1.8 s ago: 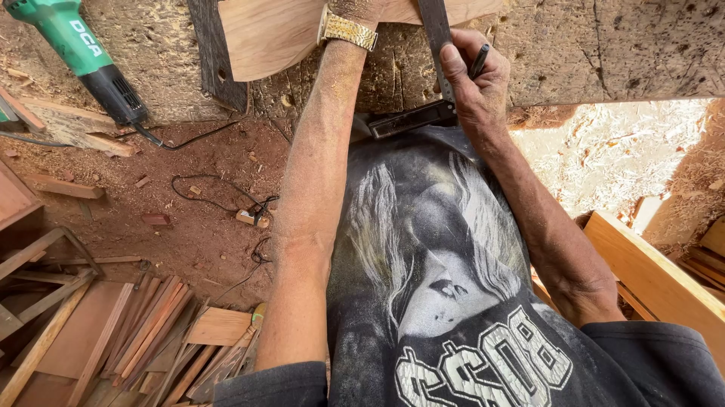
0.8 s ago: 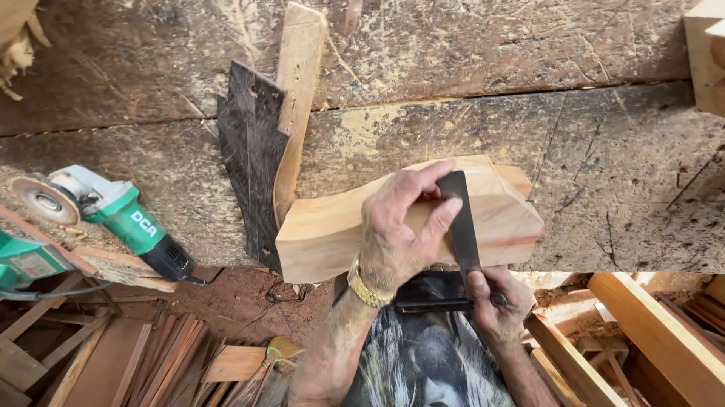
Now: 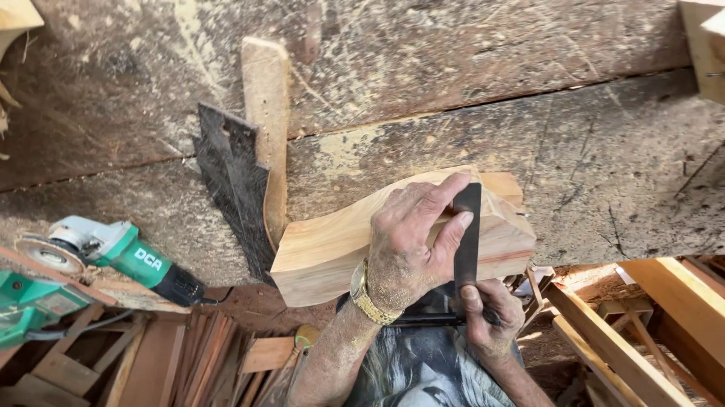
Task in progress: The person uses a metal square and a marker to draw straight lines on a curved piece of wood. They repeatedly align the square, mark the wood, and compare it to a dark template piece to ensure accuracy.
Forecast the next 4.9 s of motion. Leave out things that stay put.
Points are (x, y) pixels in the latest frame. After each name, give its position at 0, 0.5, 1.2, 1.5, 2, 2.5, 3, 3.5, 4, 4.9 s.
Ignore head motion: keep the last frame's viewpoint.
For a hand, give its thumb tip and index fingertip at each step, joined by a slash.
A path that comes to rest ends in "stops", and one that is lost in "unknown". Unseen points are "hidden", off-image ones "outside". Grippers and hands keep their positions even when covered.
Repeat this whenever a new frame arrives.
metal try square with black handle: (466, 258) (485, 257) (486, 259) (497, 287) (521, 316) (520, 319) (520, 314) (514, 315) (510, 329) (511, 318)
black-capped marker pen: (489, 314) (492, 318) (499, 307) (507, 301) (522, 306) (533, 324) (536, 321) (555, 328) (581, 338) (521, 328)
left hand: (468, 218)/(466, 173) (495, 216)/(497, 169) (496, 215)/(501, 172) (507, 224)/(505, 218) (503, 277)/(525, 227) (509, 251)/(506, 218) (507, 250)/(488, 224) (508, 272)/(491, 233) (496, 274)/(538, 231) (503, 279)/(509, 227)
right hand: (468, 287)/(469, 287) (470, 289)/(469, 290) (475, 282)/(477, 281) (485, 277)/(485, 277) (501, 293)/(490, 288) (513, 320)/(499, 296) (514, 316)/(499, 296) (573, 342)/(541, 316) (595, 330)/(576, 307) (518, 308)/(504, 311)

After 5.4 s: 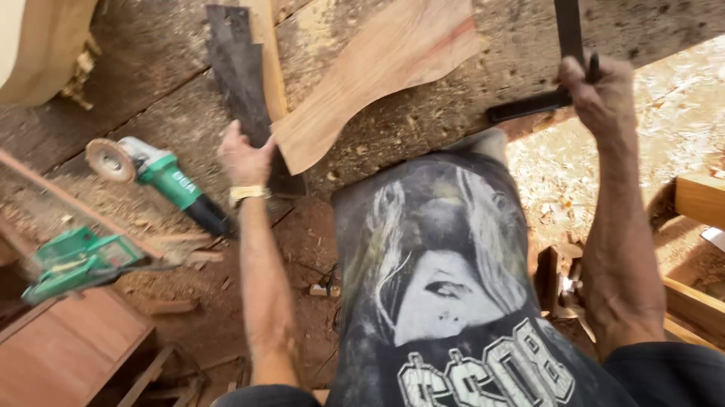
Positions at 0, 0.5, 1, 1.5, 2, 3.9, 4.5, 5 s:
metal try square with black handle: (570, 34) (515, 6) (515, 16) stops
black-capped marker pen: (594, 68) (557, 72) (431, 68) (437, 65) (435, 69) (572, 46) (454, 87) (426, 89)
dark curved template: (241, 88) (255, 101) (346, 87) (349, 83) (350, 80) (400, 101) (347, 104) (351, 98)
left hand: (274, 132)/(233, 119) (265, 145)/(218, 129) (356, 136)/(305, 89) (357, 128)/(308, 86) (352, 124)/(309, 80) (295, 201)/(288, 196) (298, 195)/(290, 187) (300, 186)/(293, 178)
right hand: (574, 65)/(573, 87) (521, 56)/(536, 43) (421, 90)/(412, 44) (417, 95)/(411, 38) (415, 102)/(411, 44) (573, 66)/(528, 75) (446, 101)/(420, 74) (431, 113)/(410, 80)

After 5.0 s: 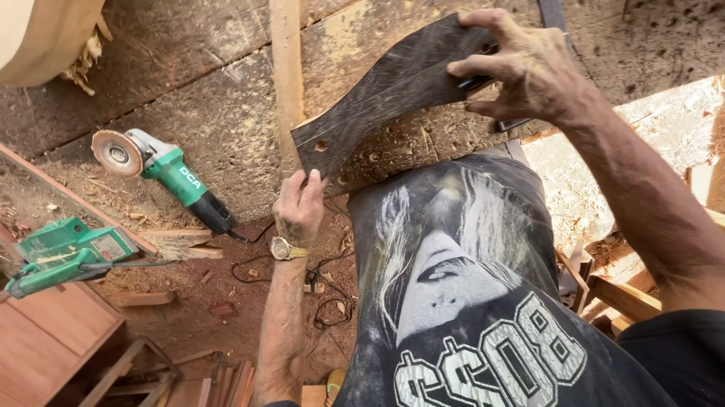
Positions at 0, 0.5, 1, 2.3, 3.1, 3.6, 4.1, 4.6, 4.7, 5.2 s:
metal try square with black handle: (553, 17) (553, 17) (553, 17) (553, 17) (553, 17) (553, 17) (553, 17) (553, 12) (567, 8) (595, 26)
black-capped marker pen: (471, 83) (480, 87) (483, 86) (549, 121) (592, 107) outside outside (593, 52) (622, 54) (621, 71)
dark curved template: (391, 88) (412, 84) (403, 86) (407, 87) (406, 84) (396, 81) (397, 77) (418, 76) (424, 77) (261, 96)
left hand: (321, 178)/(317, 169) (323, 172)/(320, 167) (327, 177)/(323, 170) (449, 109)/(448, 42) (448, 111)/(447, 43) (448, 112)/(442, 42) (451, 110)/(443, 43) (429, 110)/(436, 50) (417, 110)/(420, 58) (279, 118)/(239, 103)
right hand: (472, 107)/(457, 72) (476, 103)/(463, 69) (472, 105)/(462, 71) (546, 104)/(520, 102) (561, 72)/(553, 82) outside outside (574, 64)/(591, 55) (575, 72)/(599, 66) (585, 90)/(603, 91)

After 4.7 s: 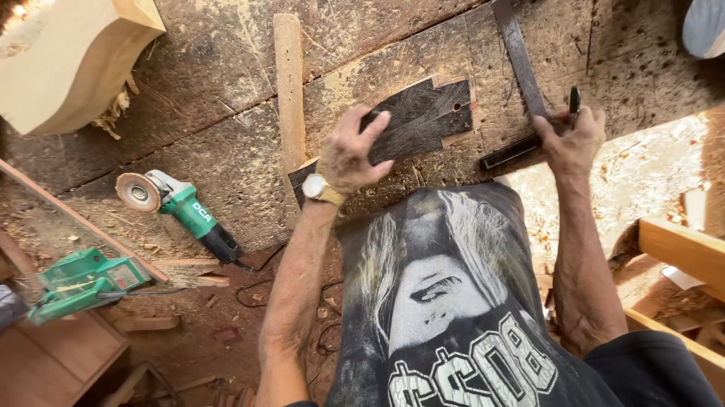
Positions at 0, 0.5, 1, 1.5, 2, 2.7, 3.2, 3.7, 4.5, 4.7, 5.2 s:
metal try square with black handle: (522, 66) (542, 84) (435, 99) (387, 109) (392, 105) (391, 106) (390, 106) (391, 107) (389, 141) stops
black-capped marker pen: (574, 104) (568, 121) (472, 187) (561, 150) (507, 130) (508, 130) (506, 129) (509, 128) (513, 158) (508, 161) (506, 159)
dark curved template: (385, 133) (250, 145) (255, 156) stops
left hand: (389, 156)/(386, 115) (270, 164)/(236, 152) (445, 139)/(457, 116) (423, 110)/(407, 94) (423, 108)/(411, 90) (420, 106)/(407, 94) (417, 109)/(407, 96) (417, 109)/(407, 96) (421, 142)/(409, 128) stops
right hand: (536, 119)/(557, 114) (539, 138)/(556, 138) (456, 194)/(471, 192) (571, 132)/(540, 128) (498, 108)/(497, 101) (497, 110)/(496, 106) (496, 111)/(494, 106) (498, 110)/(494, 106) (501, 140)/(498, 132) (494, 142)/(492, 137) (493, 141)/(498, 138)

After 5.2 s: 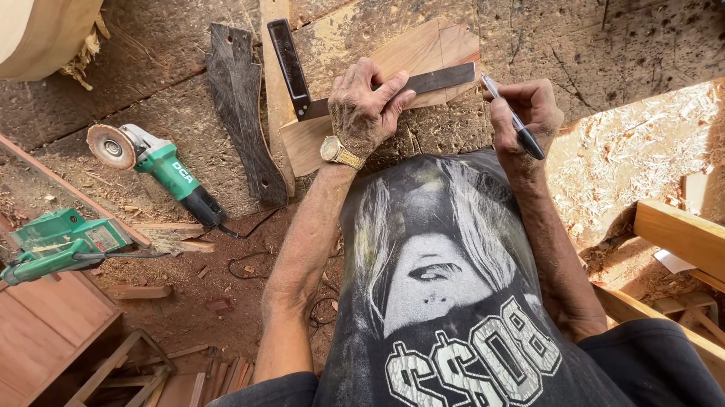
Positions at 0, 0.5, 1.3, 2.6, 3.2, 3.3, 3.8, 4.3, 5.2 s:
metal try square with black handle: (383, 93) (384, 94) (386, 92) (458, 63) (476, 62) (474, 62) (474, 65) (476, 65) (482, 62)
black-capped marker pen: (513, 119) (514, 121) (514, 119) hidden (505, 97) stops
left hand: (418, 98)/(406, 79) (418, 99)/(407, 79) (419, 97)/(408, 79) (461, 20)/(448, 37) outside/(454, 0) outside/(451, 11) outside/(448, 9) outside/(449, 8) (481, 52)/(478, 2)
right hand: (500, 97)/(506, 93) (502, 100)/(506, 96) (501, 98)/(505, 96) (470, 116)/(461, 114) (481, 92)/(475, 93) (480, 92)/(475, 91) (480, 92)/(475, 89) (480, 92)/(475, 91) (483, 93)/(480, 94)

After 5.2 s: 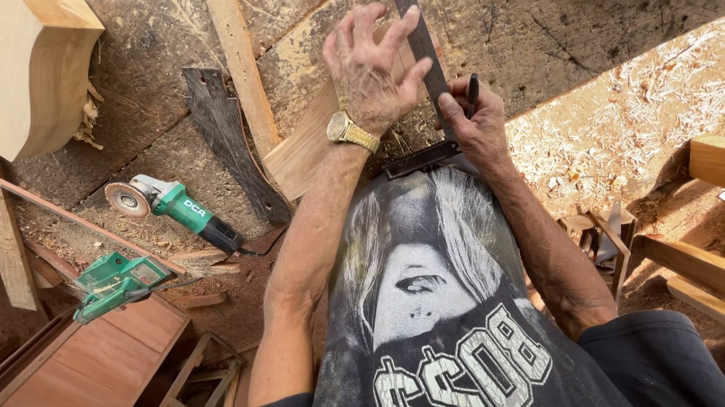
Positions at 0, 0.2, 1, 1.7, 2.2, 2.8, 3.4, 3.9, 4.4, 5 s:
metal try square with black handle: (432, 70) (429, 84) (415, 90) (410, 89) (480, 21) (475, 16) (475, 19) (468, 51) stops
black-capped marker pen: (472, 94) (530, 110) (470, 76) (484, 117) (551, 33) (563, 22) (565, 18) (512, 104) (507, 93) (506, 103)
curved light wood block: (349, 107) (349, 107) (349, 107) (349, 107) (357, 97) (348, 97) (342, 94) (376, 123) (387, 95) (393, 96)
left hand: (428, 60)/(411, 14) (426, 73)/(411, 17) (420, 77)/(406, 19) (427, 65)/(400, 14) (326, 154)/(289, 122) (334, 166)/(289, 130) (318, 183)/(274, 140) (349, 194)/(320, 168) (350, 192)/(321, 150) (352, 186)/(322, 146)
right hand: (443, 97)/(442, 97) (505, 83)/(482, 95) (451, 47)/(442, 40) (458, 115)/(454, 129) (535, 45)/(557, 46) (528, 45)/(549, 47) (520, 38)/(542, 43) (480, 95)/(487, 73) (462, 97)/(472, 77) (460, 104)/(469, 86)

